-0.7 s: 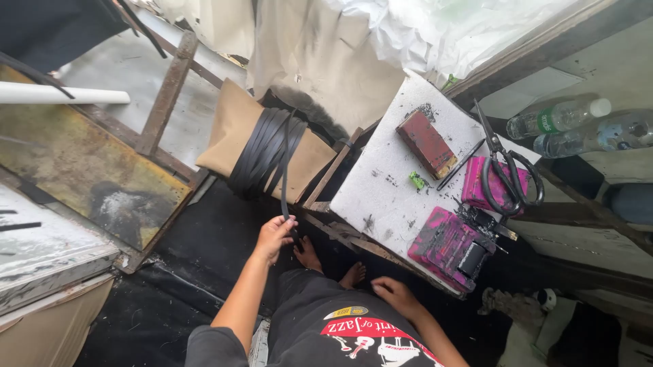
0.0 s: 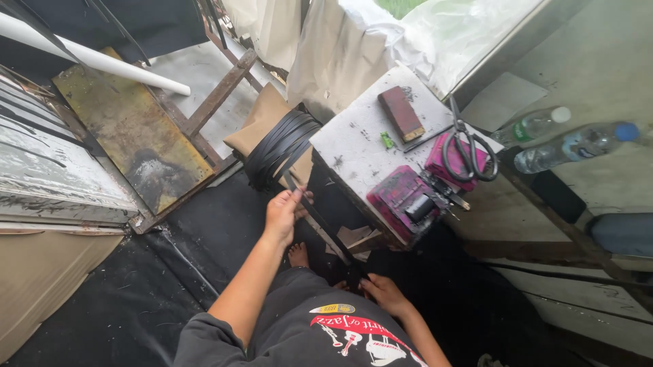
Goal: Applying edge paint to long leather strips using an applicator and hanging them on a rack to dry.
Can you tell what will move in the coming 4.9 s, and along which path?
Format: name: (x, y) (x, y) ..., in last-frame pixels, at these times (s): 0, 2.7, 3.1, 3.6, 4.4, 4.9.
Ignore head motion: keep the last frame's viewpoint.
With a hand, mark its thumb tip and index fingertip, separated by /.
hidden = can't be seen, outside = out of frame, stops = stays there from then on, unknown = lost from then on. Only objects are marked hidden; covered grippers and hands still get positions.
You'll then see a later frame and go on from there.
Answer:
long black leather strip: (318, 220) (451, 343) (442, 263) (417, 247) (427, 267) (378, 183)
right hand: (361, 280)/(362, 291) (507, 330)/(515, 345) (408, 283)/(404, 284) (399, 285)/(396, 281) (555, 313)/(573, 312) (469, 269)/(469, 258)

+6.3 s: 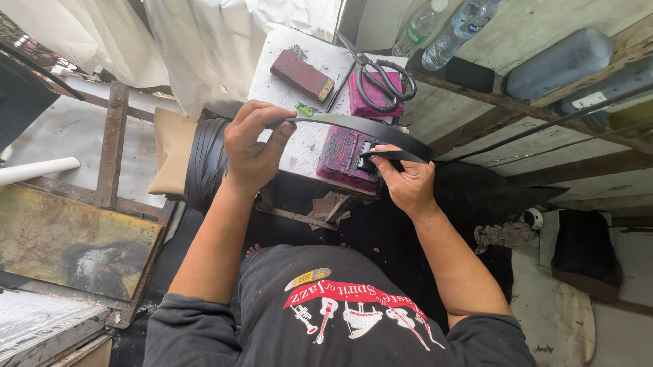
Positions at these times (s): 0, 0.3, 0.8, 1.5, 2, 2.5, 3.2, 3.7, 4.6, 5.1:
long black leather strip: (357, 123) (351, 125) (331, 109) (279, 81) (247, 75) (251, 106) (259, 114) (268, 117) stops
left hand: (291, 118)/(294, 112) (280, 115)/(286, 111) (251, 109)/(258, 104) (191, 100)/(198, 93) (152, 89)/(149, 80) (151, 96)/(151, 90) (339, 147)/(345, 139) (350, 152)/(355, 150) stops
right hand: (371, 155)/(374, 148) (376, 153)/(376, 148) (374, 154)/(372, 149) (377, 157)/(368, 148) (374, 155)/(371, 153) (371, 153)/(366, 155) (372, 154)/(366, 157) (373, 156)/(369, 158) (399, 162)/(395, 166) (430, 171)/(425, 177)

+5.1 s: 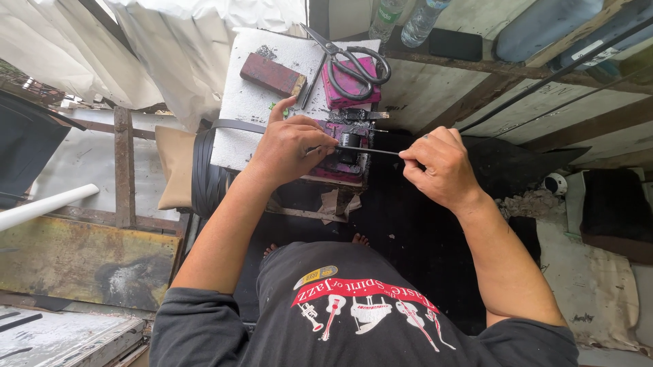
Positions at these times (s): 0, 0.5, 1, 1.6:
long black leather strip: (243, 125) (375, 151) (398, 154) (431, 161)
right hand: (411, 155)/(406, 161) (447, 159)/(445, 165) (497, 171)/(491, 174) (558, 189)/(554, 189)

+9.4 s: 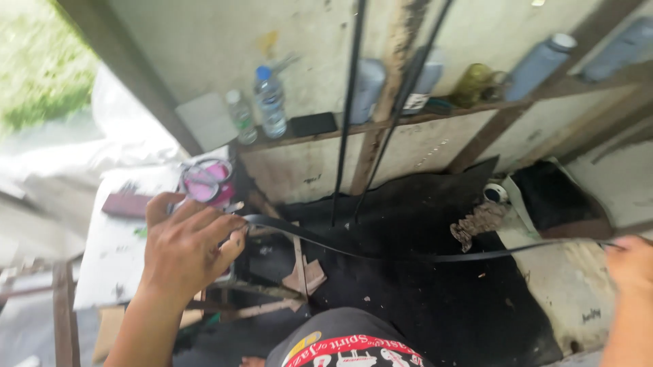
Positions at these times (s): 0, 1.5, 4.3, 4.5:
long black leather strip: (408, 258) (527, 300) outside outside
left hand: (241, 226)/(239, 229) (632, 225)/(618, 222) outside outside
right hand: (602, 250)/(607, 245) (635, 269)/(650, 262) outside outside

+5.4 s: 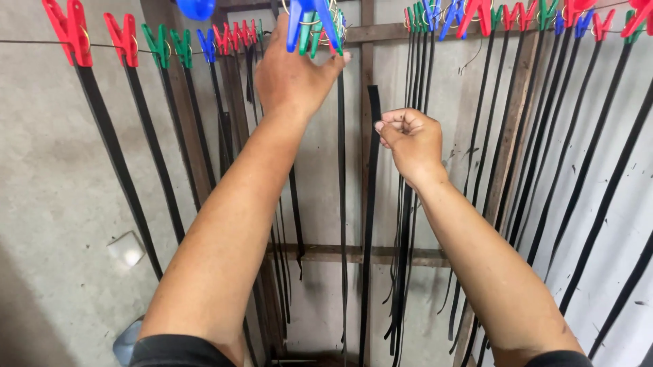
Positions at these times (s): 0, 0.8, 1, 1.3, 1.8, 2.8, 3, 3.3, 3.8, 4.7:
long black leather strip: (368, 224) (380, 201) (379, 202) (377, 200) (376, 197) (351, 201) (344, 201) (334, 198) (333, 195) (333, 207)
left hand: (345, 56)/(304, 23) (287, 32)/(309, 23) (289, 23)/(308, 18) (299, 19)/(318, 14) (304, 22)/(317, 35) (293, 39)/outside (285, 50)/outside (272, 55)/(309, 18) (271, 63)/(314, 14) (307, 125)/(319, 84)
right hand: (380, 123)/(382, 120) (385, 83)/(380, 79) (387, 77)/(383, 74) (385, 75)/(379, 72) (384, 75)/(374, 66) (352, 91)/(348, 73) (344, 92)/(337, 72) (340, 88)/(334, 67) (340, 87)/(336, 65) (332, 98)/(333, 81)

